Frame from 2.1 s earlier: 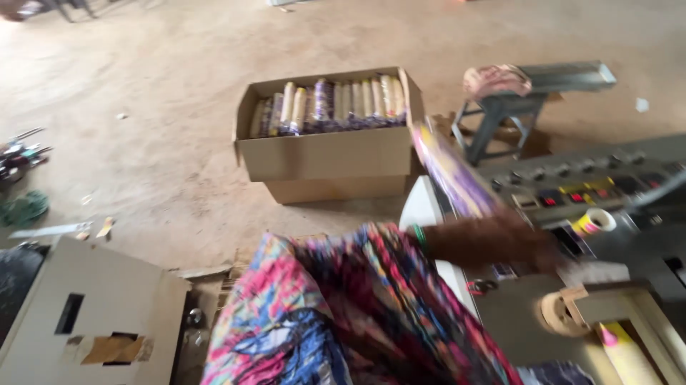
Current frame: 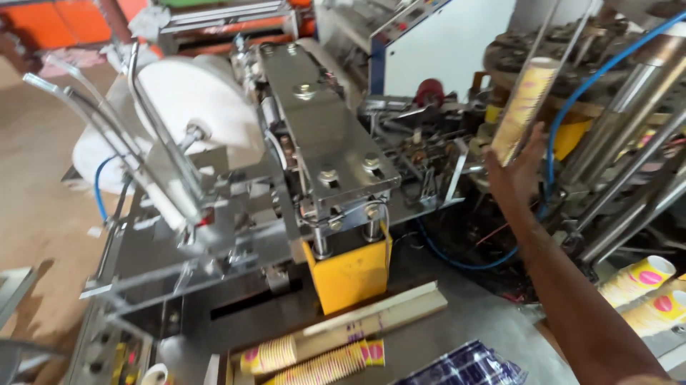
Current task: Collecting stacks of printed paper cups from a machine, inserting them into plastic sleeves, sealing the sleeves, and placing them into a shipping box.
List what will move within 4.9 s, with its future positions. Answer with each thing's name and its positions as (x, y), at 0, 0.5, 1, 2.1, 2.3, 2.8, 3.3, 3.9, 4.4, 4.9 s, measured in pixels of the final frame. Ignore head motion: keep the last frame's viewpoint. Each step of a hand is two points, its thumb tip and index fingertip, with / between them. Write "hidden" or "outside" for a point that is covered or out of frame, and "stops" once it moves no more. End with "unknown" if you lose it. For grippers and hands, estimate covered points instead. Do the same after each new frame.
long stack of yellow paper cups: (522, 109) outside (463, 145) (314, 328) (310, 331) (297, 339) (294, 332) stops
clear purple-printed plastic sleeve: (466, 369) (466, 369) (466, 369) (466, 369) (466, 369) (466, 369) (466, 369) outside outside outside
right hand: (487, 151)/(536, 126) (545, 28)/outside (436, 214)/(455, 182) (377, 311)/(373, 303) (374, 310)/(371, 300) (377, 318)/(386, 301) (412, 343)/(413, 335) (421, 383)/(422, 370) (430, 374)/(426, 358) outside

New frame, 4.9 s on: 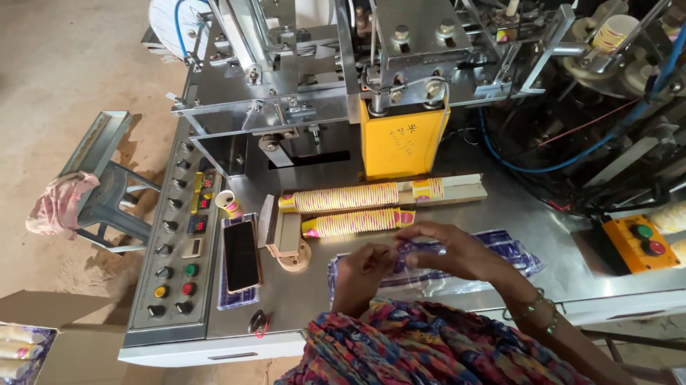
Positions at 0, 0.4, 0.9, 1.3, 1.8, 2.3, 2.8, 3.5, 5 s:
long stack of yellow paper cups: (340, 198) (340, 198) (340, 198) (340, 198) (343, 194) (370, 219) (424, 225) (438, 270) (446, 268)
clear purple-printed plastic sleeve: (429, 262) (414, 266) (436, 258) (450, 248) (347, 227) (339, 229) (372, 218) (454, 191) (433, 206)
left hand: (394, 258)/(393, 254) (390, 256)/(381, 271) (412, 257)/(394, 259) (379, 236)/(386, 233) (302, 202)/(297, 208) (323, 203)/(322, 203) (361, 136)/(364, 125) (421, 229)/(425, 219) (446, 285)/(447, 283)
right hand: (407, 256)/(400, 240) (397, 244)/(397, 241) (419, 250)/(427, 249) (401, 270)/(410, 270) (395, 195)/(401, 187) (387, 225)/(386, 202) (406, 183)/(396, 136) (459, 247)/(446, 228) (493, 260)/(483, 236)

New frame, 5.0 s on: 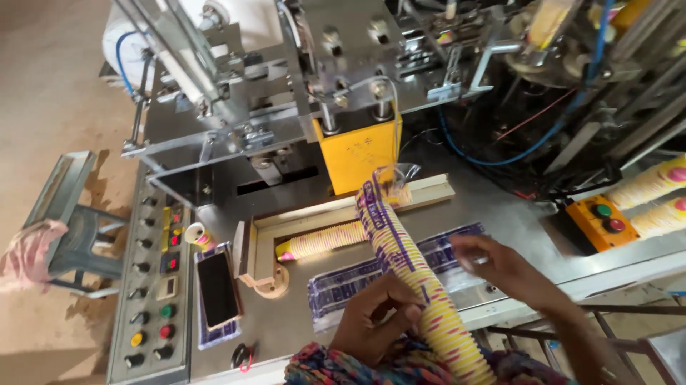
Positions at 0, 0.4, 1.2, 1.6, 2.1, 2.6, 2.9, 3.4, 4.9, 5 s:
long stack of yellow paper cups: (420, 283) (406, 294) (364, 258) (400, 267) (383, 279) (394, 297) (388, 292) (411, 310) (367, 305) (348, 316)
clear purple-printed plastic sleeve: (391, 230) (388, 252) (360, 252) (402, 250) (387, 263) (398, 275) (390, 279) (413, 302) (366, 300) (350, 313)
left hand: (413, 310)/(415, 306) (397, 278)/(398, 279) (467, 305)/(462, 299) (393, 261)/(368, 218) (360, 235)/(356, 219) (383, 306)/(394, 305) (363, 297)/(374, 285) (403, 293)/(414, 289) (328, 274)/(333, 266) (324, 302)/(316, 277)
right hand: (464, 269)/(453, 244) (458, 355)/(433, 292) (406, 271)/(386, 230) (431, 219)/(435, 227) (423, 240)/(421, 233) (431, 231)/(430, 216) (436, 249)/(432, 236) (410, 269)/(398, 265) (386, 286)/(394, 280) (378, 289)/(390, 290)

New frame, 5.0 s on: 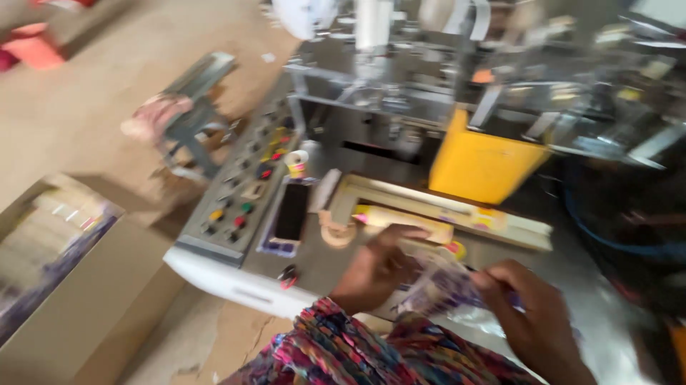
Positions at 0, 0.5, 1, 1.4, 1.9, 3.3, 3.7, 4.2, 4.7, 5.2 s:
long stack of yellow paper cups: (434, 287) (149, 289) (4, 284) hidden hidden hidden hidden hidden hidden hidden
stack of yellow paper cups: (403, 222) (403, 222) (403, 222) (403, 222) (404, 212) (427, 223) (415, 198) (398, 197) stops
short stack of yellow paper cups: (488, 220) (488, 220) (488, 220) (485, 212) (360, 184) stops
clear purple-printed plastic sleeve: (436, 284) (148, 288) (4, 284) hidden hidden hidden hidden hidden hidden hidden
clear purple-printed plastic sleeve: (449, 272) (449, 272) (449, 272) (449, 272) (449, 272) (449, 272) (449, 272) (449, 272) (449, 272) (469, 281)
left hand: (424, 261)/(427, 237) (144, 273)/(111, 265) (192, 243)/(162, 239) (352, 236)/(348, 215) (375, 234)/(377, 210) (393, 226)/(404, 204) (419, 206)/(432, 182) (412, 267)/(411, 253) (423, 245)/(425, 243) (428, 259)/(417, 262)

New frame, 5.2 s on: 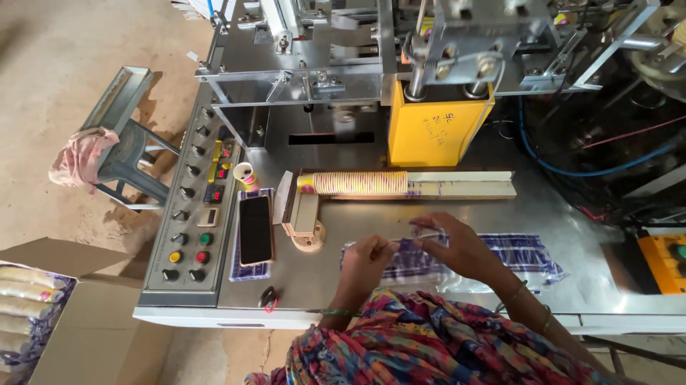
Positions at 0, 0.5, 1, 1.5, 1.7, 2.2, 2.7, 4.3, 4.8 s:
clear purple-printed plastic sleeve: (439, 260) (447, 275) (442, 275) (447, 272) (452, 278) (445, 251) (356, 243) hidden hidden
left hand: (396, 247)/(386, 253) (427, 274)/(419, 276) (427, 269)/(417, 276) (438, 269)/(416, 271) (444, 262)/(447, 251) (409, 214)/(410, 220) (262, 208)/(274, 212) unknown
right hand: (416, 243)/(415, 223) (432, 255)/(423, 236) (433, 267)/(433, 264) (457, 254)/(464, 254) (456, 258)/(459, 259) (435, 292)/(442, 280) (494, 275)/(506, 252) outside outside

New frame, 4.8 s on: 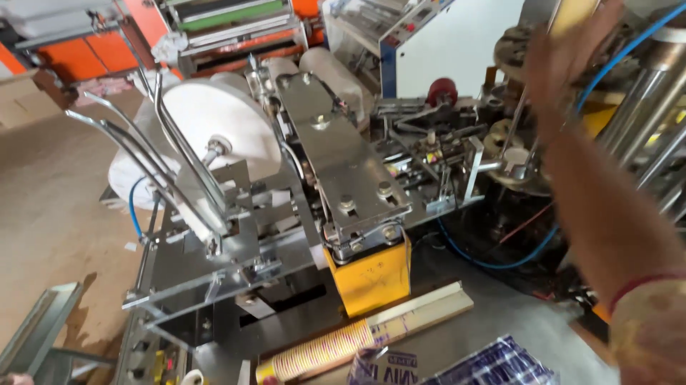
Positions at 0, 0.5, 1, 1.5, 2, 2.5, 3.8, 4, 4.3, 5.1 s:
stack of yellow paper cups: (317, 353) (317, 353) (317, 353) (317, 353) (325, 342) (326, 347) (337, 348) (351, 366) outside outside
short stack of yellow paper cups: (269, 373) (269, 373) (269, 373) (269, 373) (269, 373) (269, 373) (284, 367) (297, 362) (368, 325) (359, 339)
clear purple-printed plastic sleeve: hidden outside outside outside outside outside outside outside outside (354, 368)
stack of yellow paper cups: (573, 16) (501, 181) (406, 319) (402, 313) (418, 302) (415, 306) (445, 303) stops
right hand: (528, 4)/outside (509, 193)/(534, 147) (415, 334)/(409, 335) (404, 327)/(396, 307) (406, 321)/(403, 296) (392, 327)/(385, 307) (387, 340)/(391, 324) (390, 364)/(394, 345) (378, 363)/(367, 321) outside

